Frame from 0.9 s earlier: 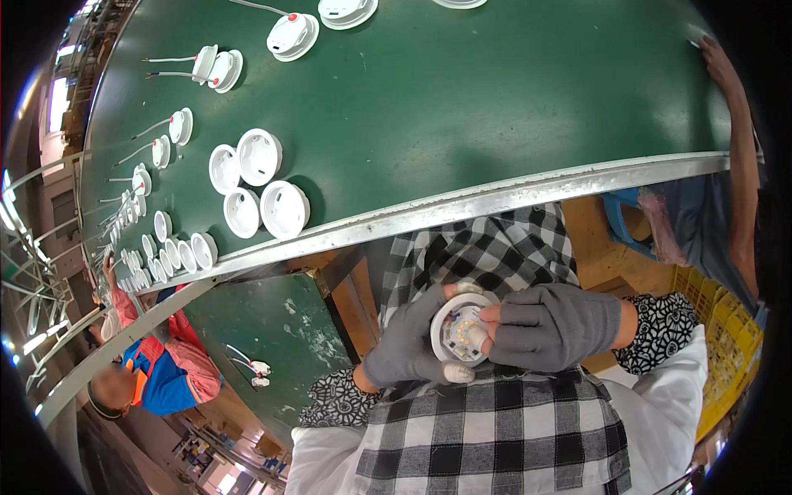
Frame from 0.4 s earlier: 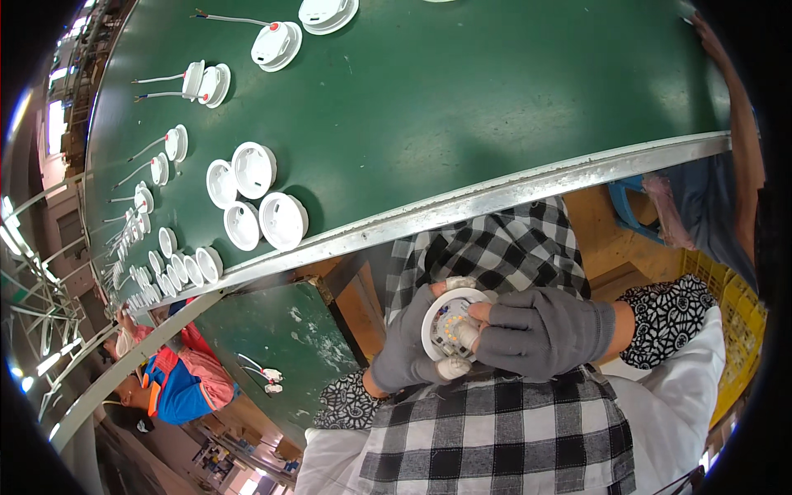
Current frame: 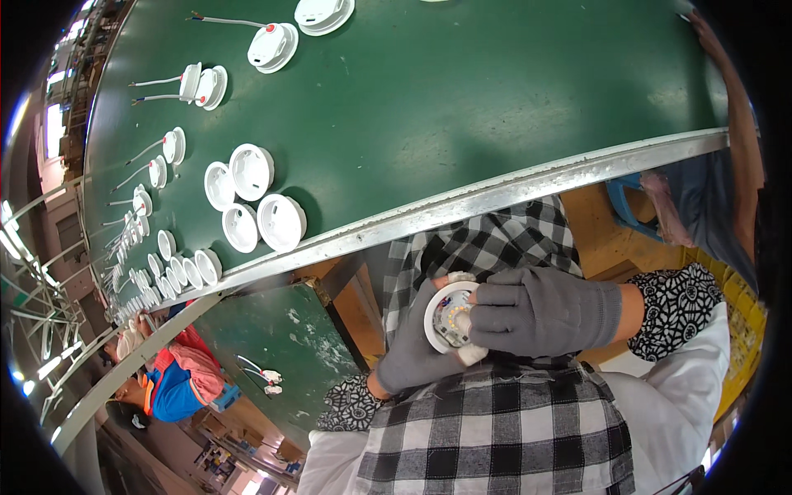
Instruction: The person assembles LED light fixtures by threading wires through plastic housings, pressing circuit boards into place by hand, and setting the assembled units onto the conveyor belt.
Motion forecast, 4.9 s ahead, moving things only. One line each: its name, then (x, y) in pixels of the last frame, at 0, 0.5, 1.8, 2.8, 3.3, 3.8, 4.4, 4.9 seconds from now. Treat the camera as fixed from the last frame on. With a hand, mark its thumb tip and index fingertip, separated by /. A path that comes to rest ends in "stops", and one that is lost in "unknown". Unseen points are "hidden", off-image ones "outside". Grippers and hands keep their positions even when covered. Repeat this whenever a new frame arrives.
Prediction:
white round light housing with LED board: (457, 318) (449, 318) (425, 310) (428, 290) (555, 221) outside outside hidden
LED circuit board with wire and red grommet: (270, 376) (270, 376) (270, 376) (270, 376) (270, 376) (273, 372) (358, 279) (461, 270)
left hand: (477, 357)/(461, 276) (466, 344)/(457, 283) (457, 354)/(423, 268) (461, 328)/(413, 255) (368, 308)/(337, 258) (248, 374)/(245, 381) (273, 322)/(285, 302) (398, 328)/(407, 298)
right hand: (496, 333)/(480, 323) (478, 317)/(470, 291) (448, 309)/(436, 295) (433, 289)/(424, 266) (559, 212)/(543, 189) (612, 30)/outside (361, 333)/(353, 248) (411, 282)/(428, 289)

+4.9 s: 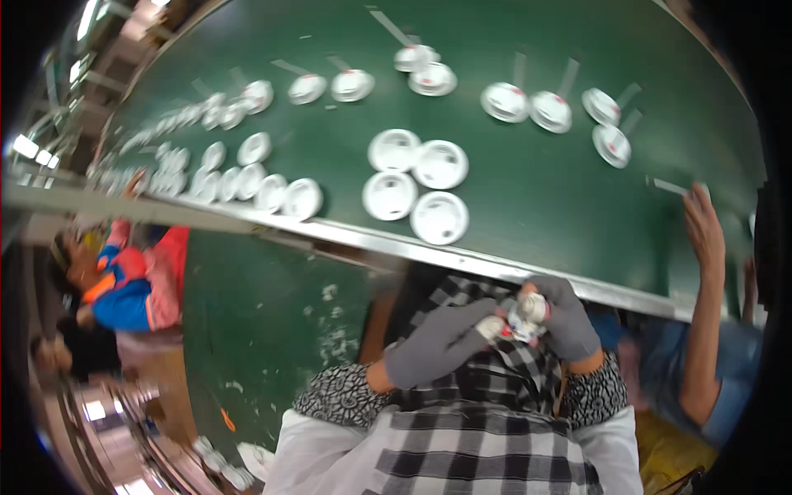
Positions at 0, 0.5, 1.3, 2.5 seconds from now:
LED circuit board with wire and red grommet: (522, 322) (531, 314) (580, 297) (580, 297)
left hand: (493, 331)/(502, 317) (509, 325)/(510, 312) (478, 331)/(476, 319) (428, 218)/(435, 195)
right hand: (524, 304)/(517, 317) (543, 313)/(533, 337) (595, 288)/(583, 302) (593, 290)/(578, 295)

